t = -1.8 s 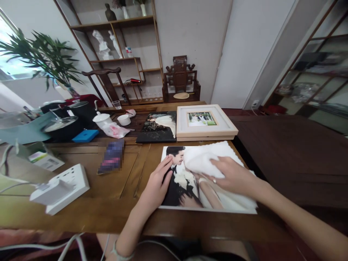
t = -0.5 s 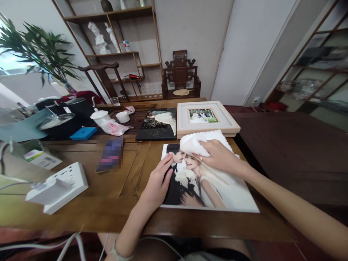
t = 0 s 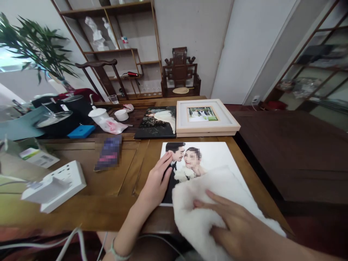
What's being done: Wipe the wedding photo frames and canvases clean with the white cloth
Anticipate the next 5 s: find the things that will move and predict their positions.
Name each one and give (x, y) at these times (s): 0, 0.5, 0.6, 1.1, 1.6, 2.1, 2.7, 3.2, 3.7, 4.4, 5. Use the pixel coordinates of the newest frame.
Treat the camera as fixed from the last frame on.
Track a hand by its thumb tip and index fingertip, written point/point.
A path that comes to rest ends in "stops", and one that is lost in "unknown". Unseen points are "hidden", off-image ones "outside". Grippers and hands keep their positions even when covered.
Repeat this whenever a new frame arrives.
white cloth: (213, 203) (203, 143) (205, 154) (203, 194) (199, 162) (228, 184) (180, 146) (228, 149) (220, 145) (219, 157) (225, 200)
right hand: (207, 234)/(197, 232) (196, 153)/(196, 155) (198, 169)/(195, 166) (212, 221)/(203, 213) (202, 185)/(193, 179) (240, 202)/(227, 198) (171, 149)/(174, 150) (224, 150)/(225, 155) (220, 157)/(219, 158) (220, 168)/(217, 168) (247, 232)/(228, 225)

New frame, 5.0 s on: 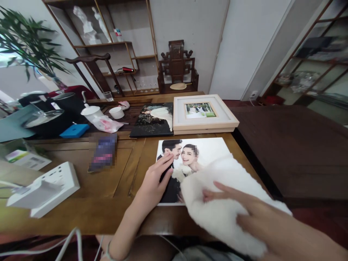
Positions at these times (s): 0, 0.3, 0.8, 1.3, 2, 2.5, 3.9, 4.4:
white cloth: (224, 199) (216, 165) (218, 163) (210, 158) (217, 203) (200, 143) (210, 200) (200, 157)
left hand: (172, 169)/(177, 158) (173, 169)/(178, 158) (173, 169)/(176, 158) (173, 169)/(177, 158) (173, 169)/(176, 157) (169, 167)/(173, 155) (167, 166)/(172, 154) (166, 165)/(170, 152)
right hand: (246, 231)/(227, 225) (219, 182)/(214, 180) (221, 187)/(215, 183) (205, 170)/(205, 170) (234, 249)/(215, 242) (193, 148)/(195, 150) (222, 243)/(202, 239) (189, 169)/(186, 167)

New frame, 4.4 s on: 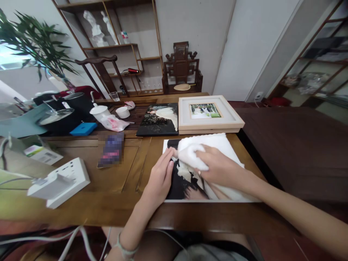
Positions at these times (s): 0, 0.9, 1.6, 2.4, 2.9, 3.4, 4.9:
white cloth: (206, 156) (187, 142) (241, 143) (243, 199) (223, 145) hidden (214, 143)
left hand: (172, 162)/(176, 150) (177, 167)/(181, 157) (177, 165)/(179, 154) stops
right hand: (195, 167)/(192, 164) (180, 145)/(183, 146) (236, 146)/(244, 151) (265, 228)/(245, 223) (219, 153)/(221, 154) unknown

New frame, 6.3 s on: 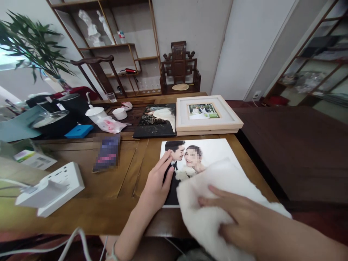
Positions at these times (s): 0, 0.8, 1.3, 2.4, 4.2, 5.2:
white cloth: (219, 203) (204, 152) (219, 179) (222, 157) (235, 194) (220, 162)
right hand: (228, 236)/(215, 236) (205, 169)/(201, 171) (226, 200)/(221, 196) (212, 162)/(212, 161) (250, 214)/(235, 204) unknown

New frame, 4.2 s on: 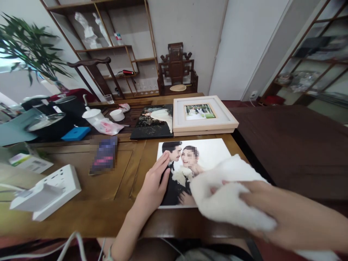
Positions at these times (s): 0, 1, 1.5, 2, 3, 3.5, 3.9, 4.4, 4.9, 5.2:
white cloth: (229, 194) (215, 162) (209, 148) (214, 190) (209, 189) (196, 149) (207, 199) (187, 150) (217, 149) (234, 144)

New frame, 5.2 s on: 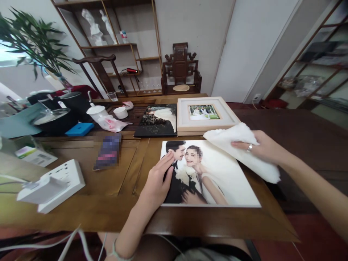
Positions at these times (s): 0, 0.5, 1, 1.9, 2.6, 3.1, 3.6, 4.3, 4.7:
white cloth: (239, 145) (229, 164) (229, 169) (231, 195) (224, 186) (212, 147) (212, 201) (201, 173) (216, 194)
right hand: (230, 145)/(235, 150) (236, 182)/(231, 181) (231, 185)/(231, 183) (249, 225)/(238, 212) (233, 216)/(220, 204) (204, 153)/(207, 153) (225, 245)/(200, 232) (205, 202)/(194, 203) (230, 216)/(225, 210)

